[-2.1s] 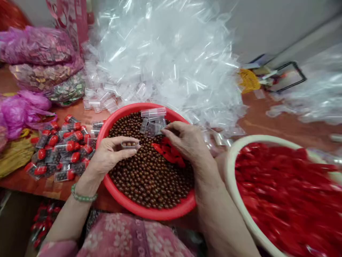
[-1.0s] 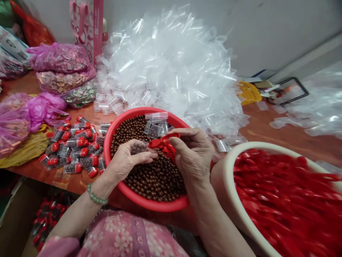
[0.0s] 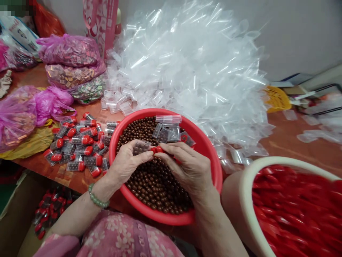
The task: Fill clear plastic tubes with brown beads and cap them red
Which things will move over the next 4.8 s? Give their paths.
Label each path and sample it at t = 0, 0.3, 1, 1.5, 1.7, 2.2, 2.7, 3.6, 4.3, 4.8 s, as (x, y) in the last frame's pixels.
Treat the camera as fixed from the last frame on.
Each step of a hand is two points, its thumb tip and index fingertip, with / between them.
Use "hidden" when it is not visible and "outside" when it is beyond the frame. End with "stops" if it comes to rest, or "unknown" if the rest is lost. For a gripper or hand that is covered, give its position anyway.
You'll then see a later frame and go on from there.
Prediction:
clear plastic tube: (141, 148) (140, 149) (143, 153) (143, 154) (143, 155) (141, 154) (139, 152) (133, 170) hidden hidden
red plastic cap: (157, 150) (151, 152) (149, 143) (146, 145) (145, 146) (144, 146) (141, 144) (133, 161) hidden hidden
clear plastic tube: (158, 131) (158, 131) (158, 131) (158, 131) (158, 131) (158, 131) (158, 131) (158, 131) (157, 131) (148, 145)
left hand: (156, 153)/(151, 148) (155, 152)/(150, 148) (156, 160)/(155, 155) (157, 160)/(152, 159) (161, 162)/(152, 161) (156, 158)/(151, 159) (154, 156)/(151, 160) (136, 157)/(140, 158) (107, 136)/(102, 131) (131, 147)/(134, 136)
right hand: (159, 154)/(157, 149) (151, 158)/(145, 152) (152, 145)/(148, 139) (149, 147)/(145, 145) (148, 146)/(146, 144) (140, 158)/(142, 143) (138, 162)/(138, 141) (129, 167)/(124, 150) (154, 135)/(154, 127) (145, 147)/(145, 142)

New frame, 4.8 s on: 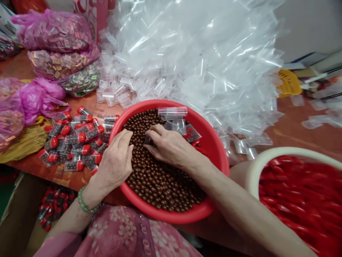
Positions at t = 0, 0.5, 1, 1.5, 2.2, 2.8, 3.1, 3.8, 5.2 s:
clear plastic tube: (149, 141) (148, 144) (147, 148) (138, 140) (144, 146) (144, 149) (144, 148) (146, 150) (156, 156)
left hand: (132, 147)/(135, 133) (142, 167)/(149, 151) (150, 155)/(152, 144) (146, 143)/(147, 140) (157, 153)/(158, 149) (159, 155)/(157, 151) (155, 154)/(156, 150) (158, 159)/(160, 151) (185, 168)/(167, 157)
right hand: (147, 144)/(146, 138) (144, 157)/(144, 154) (150, 144)/(150, 150) (152, 153)/(144, 143) (153, 151)/(150, 140) (149, 154)/(152, 150) (148, 153)/(158, 149) (205, 136)/(205, 137) (195, 146)/(188, 143)

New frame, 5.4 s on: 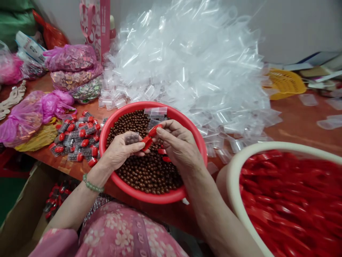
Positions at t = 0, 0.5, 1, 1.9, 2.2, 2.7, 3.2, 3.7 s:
clear plastic tube: (133, 139) (131, 141) (127, 143) (128, 147) (127, 149) (127, 146) (126, 147) (127, 150)
red plastic cap: (154, 131) (146, 145) (139, 146) (131, 140) (130, 142) (129, 140) (128, 142) (128, 144)
left hand: (149, 146)/(141, 141) (147, 148)/(142, 140) (141, 149)/(135, 143) (141, 153)/(137, 158) (141, 155)/(130, 158) (139, 154)/(134, 157) (140, 156)/(136, 157) (141, 154)/(135, 162)
right hand: (156, 129)/(158, 129) (149, 137)/(143, 131) (141, 151)/(133, 142) (133, 143)/(128, 136) (133, 145)/(128, 140) (125, 156)/(123, 133) (125, 157)/(122, 134) (126, 160)/(121, 135)

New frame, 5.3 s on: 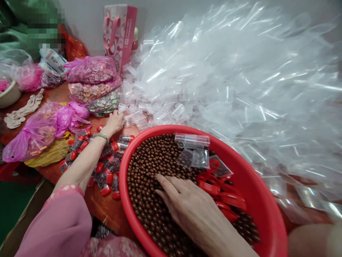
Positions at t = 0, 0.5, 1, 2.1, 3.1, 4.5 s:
clear plastic tube: hidden hidden hidden (153, 152) (159, 166) (173, 180)
clear plastic tube: hidden hidden (146, 150) (185, 187) hidden (180, 200)
left hand: (125, 121)/(124, 115) (120, 123)/(121, 122) (137, 148)/(145, 148) (153, 161)/(164, 147) (156, 159)/(153, 164) (176, 199)/(183, 178)
right hand: (162, 186)/(156, 176) (160, 187)/(155, 176) (172, 177)/(169, 157) (184, 196)/(177, 178) (179, 205)/(174, 199) (182, 210)/(176, 200)

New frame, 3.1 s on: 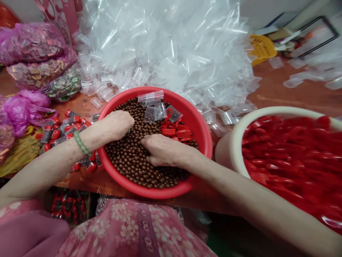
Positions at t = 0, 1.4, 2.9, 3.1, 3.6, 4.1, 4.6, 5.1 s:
clear plastic tube: (130, 131) (138, 133) (125, 129) (128, 129) (124, 123) (122, 127) (123, 125) (116, 117)
red plastic cap: hidden hidden hidden hidden (168, 130) (158, 118) (140, 115) (133, 116)
left hand: (126, 125)/(125, 130) (142, 146)/(145, 130) (133, 138)/(136, 128) (135, 133)/(137, 125) (134, 132)/(136, 121) (132, 137)/(135, 122) (130, 131)/(136, 122) (127, 122)/(128, 116)
right hand: (151, 155)/(148, 152) (152, 156)/(148, 151) (151, 125)/(142, 122) (172, 134)/(165, 132) (172, 141)/(169, 143) (154, 119)/(150, 117) (141, 114)/(138, 109) (131, 122)/(129, 116)

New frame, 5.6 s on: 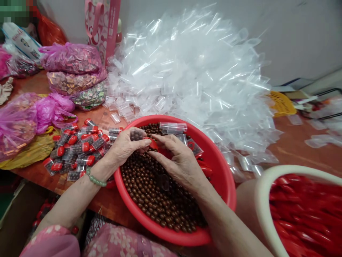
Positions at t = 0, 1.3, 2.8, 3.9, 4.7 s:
clear plastic tube: (138, 135) (146, 144) (145, 144) (140, 145) hidden
red plastic cap: (152, 143) (165, 136) (146, 134) (143, 130) hidden
left hand: (155, 142)/(147, 137) (156, 150)/(160, 145) (160, 152)/(151, 160) (139, 122)/(147, 146) (127, 115)/(149, 135)
right hand: (152, 151)/(149, 138) (165, 139)/(163, 128) (147, 136)/(146, 134) (133, 150)/(138, 125) unknown

